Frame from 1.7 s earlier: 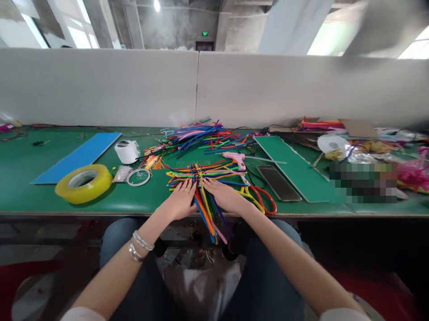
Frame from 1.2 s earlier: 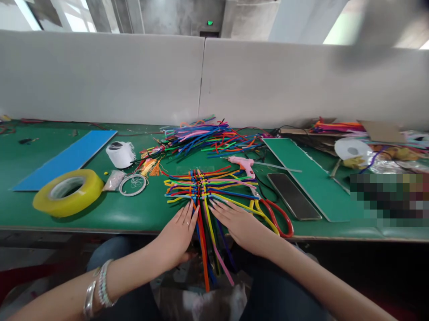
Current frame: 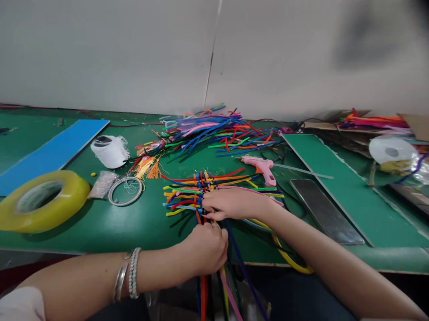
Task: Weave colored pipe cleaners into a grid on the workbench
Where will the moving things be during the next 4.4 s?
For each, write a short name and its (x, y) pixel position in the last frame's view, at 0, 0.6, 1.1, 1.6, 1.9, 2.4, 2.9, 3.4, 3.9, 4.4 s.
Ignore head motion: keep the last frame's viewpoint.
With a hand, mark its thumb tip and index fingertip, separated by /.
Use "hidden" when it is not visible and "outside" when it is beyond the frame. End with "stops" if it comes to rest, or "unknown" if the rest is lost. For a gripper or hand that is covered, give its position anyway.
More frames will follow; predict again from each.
left hand: (224, 246)/(217, 240) (225, 244)/(218, 240) (224, 244)/(218, 239) (224, 246)/(218, 241) (224, 245)/(219, 242) (227, 244)/(226, 235) (239, 255)/(229, 247) (236, 256)/(228, 253) stops
right hand: (207, 217)/(215, 217) (217, 220)/(220, 215) (219, 218)/(221, 214) (219, 215)/(224, 217) (221, 215)/(222, 213) (242, 222)/(238, 217) (234, 214)/(239, 219) (228, 212)/(235, 219) (231, 215)/(232, 212) (218, 216)/(216, 209)

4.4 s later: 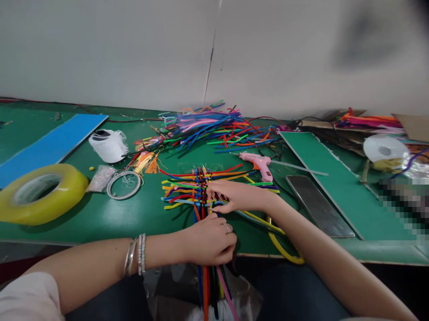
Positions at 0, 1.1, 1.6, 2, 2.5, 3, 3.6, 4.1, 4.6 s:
left hand: (233, 250)/(227, 247) (233, 249)/(226, 246) (233, 248)/(226, 245) (231, 229)/(228, 225) (217, 199)/(218, 195) (222, 204)/(216, 195) (217, 206)/(215, 196) (218, 198)/(215, 197) (218, 200)/(215, 198)
right hand: (216, 209)/(214, 203) (221, 209)/(210, 199) (222, 205)/(212, 195) (229, 204)/(223, 189) (226, 202)/(227, 201) (227, 198)/(232, 203) (227, 199)/(230, 203) (227, 200)/(233, 204) (225, 208)/(225, 199)

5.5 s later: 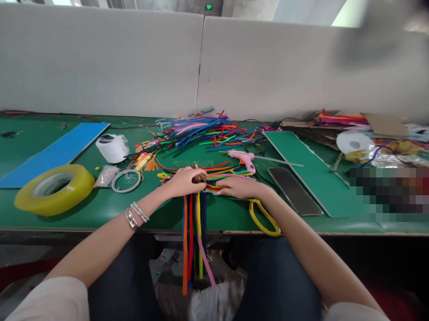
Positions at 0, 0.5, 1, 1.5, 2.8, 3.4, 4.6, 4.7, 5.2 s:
left hand: (204, 184)/(207, 180) (206, 179)/(205, 175) (205, 179)/(205, 173) (205, 181)/(202, 173) (202, 179)/(203, 174) (204, 185)/(207, 176) (202, 180)/(204, 171) (202, 177)/(204, 171) (201, 177)/(205, 170)
right hand: (216, 192)/(220, 196) (215, 193)/(221, 196) (206, 193)/(206, 174) (204, 193)/(206, 174) (210, 186)/(207, 176) stops

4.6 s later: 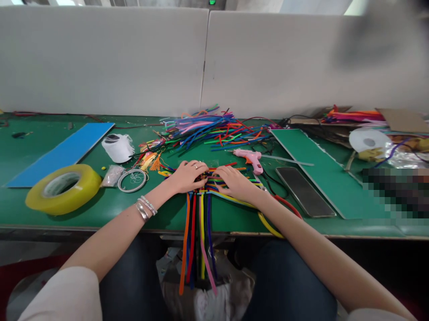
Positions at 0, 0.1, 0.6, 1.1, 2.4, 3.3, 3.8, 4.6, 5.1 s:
left hand: (208, 180)/(210, 171) (207, 177)/(210, 170) (206, 177)/(211, 170) (207, 176)/(207, 172) (205, 211)/(193, 180) (185, 196)/(196, 183) (179, 193)/(184, 180) (200, 201)/(197, 184) (195, 204)/(201, 196)
right hand: (218, 185)/(213, 175) (217, 185)/(212, 177) (218, 184)/(213, 176) (217, 185)/(212, 177) (214, 184)/(207, 173) (204, 197)/(196, 180) (207, 197)/(199, 175) (210, 194)/(203, 180) (208, 194)/(200, 186)

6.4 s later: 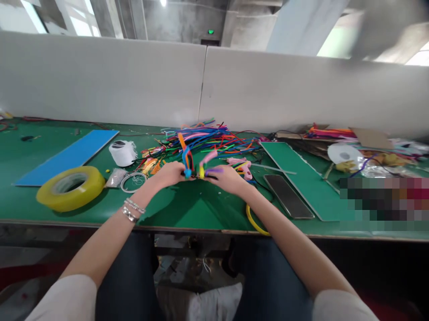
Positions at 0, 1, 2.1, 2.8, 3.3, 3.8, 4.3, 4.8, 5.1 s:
woven pipe cleaner grid: (195, 173) (197, 187) stops
left hand: (192, 177)/(189, 177) (185, 195)/(191, 198) (186, 189)/(186, 179) (185, 189)/(187, 178) (190, 196)/(192, 180) (190, 196)/(194, 187) (192, 194)/(194, 189) (189, 189)/(194, 186) (188, 195)/(192, 184)
right hand: (205, 178)/(204, 179) (210, 196)/(204, 197) (207, 190)/(201, 179) (208, 191)/(204, 180) (201, 199)/(194, 183) (201, 200)/(193, 185) stops

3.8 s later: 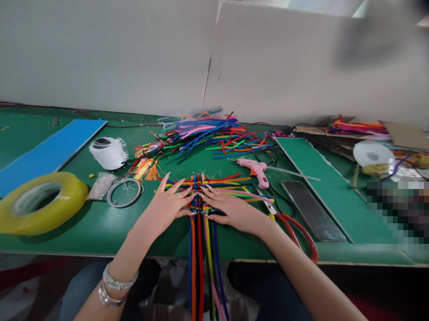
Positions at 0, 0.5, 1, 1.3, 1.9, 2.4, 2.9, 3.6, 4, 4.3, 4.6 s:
left hand: (193, 211)/(198, 198) (196, 209)/(198, 200) (192, 203)/(198, 197) (191, 212)/(196, 195) (187, 219)/(190, 192) (187, 213)/(190, 191) (195, 210)/(194, 185) (194, 213)/(192, 181) unknown
right hand: (208, 218)/(197, 196) (207, 217)/(198, 198) (207, 219)/(199, 199) (208, 219)/(198, 199) (214, 217)/(202, 192) (214, 214)/(205, 190) (214, 213)/(209, 180) (214, 213)/(211, 173) (215, 215)/(211, 173) (215, 213)/(211, 174) (214, 211)/(211, 173)

